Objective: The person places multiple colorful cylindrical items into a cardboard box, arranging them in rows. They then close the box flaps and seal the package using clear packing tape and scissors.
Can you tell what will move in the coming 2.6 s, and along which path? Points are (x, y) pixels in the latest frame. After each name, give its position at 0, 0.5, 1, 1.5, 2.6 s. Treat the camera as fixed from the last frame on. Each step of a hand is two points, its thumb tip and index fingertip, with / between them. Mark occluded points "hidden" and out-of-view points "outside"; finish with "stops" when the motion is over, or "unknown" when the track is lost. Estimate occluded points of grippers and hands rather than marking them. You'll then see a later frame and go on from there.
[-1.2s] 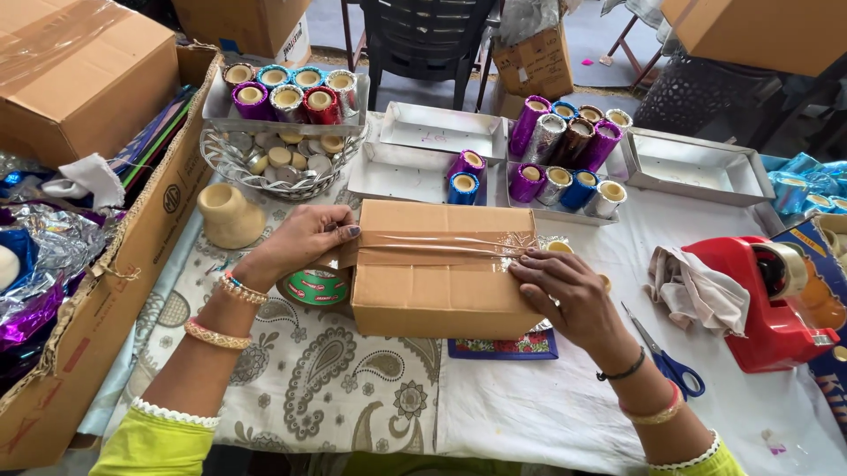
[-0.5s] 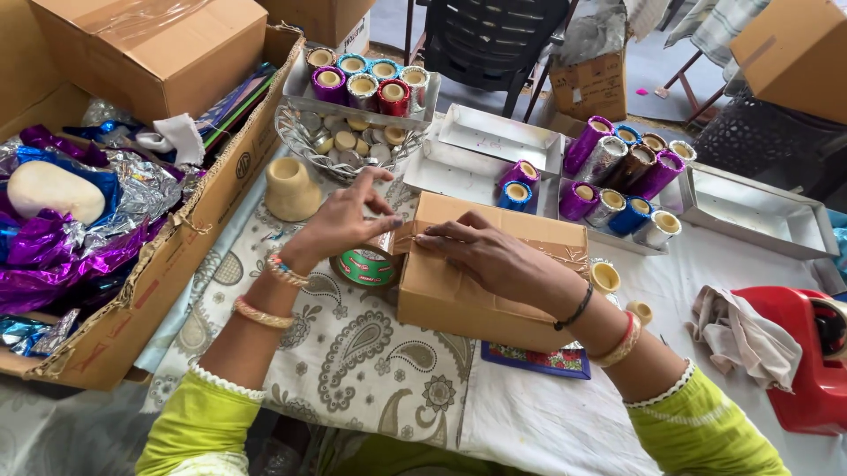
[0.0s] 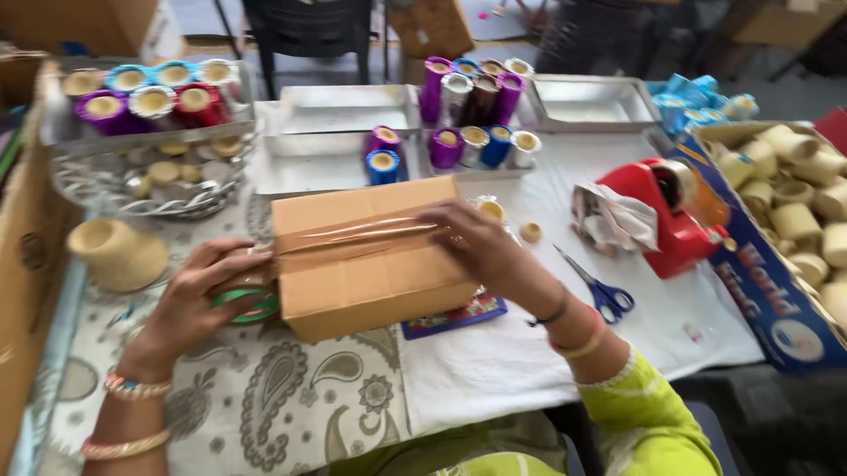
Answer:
brown packing tape roll with green core: (246, 294) (254, 295) (258, 282) stops
blue-handled scissors: (597, 287) (597, 286) (577, 285) (290, 364) (276, 343)
left hand: (259, 306)/(269, 259) (252, 297)/(253, 255) (243, 286)/(243, 249) (249, 293)/(231, 254) (242, 276)/(237, 244)
right hand: (435, 240)/(418, 219) (615, 308)/(604, 285) (578, 314)/(572, 272) (321, 350)/(317, 313) (296, 321)/(306, 292)

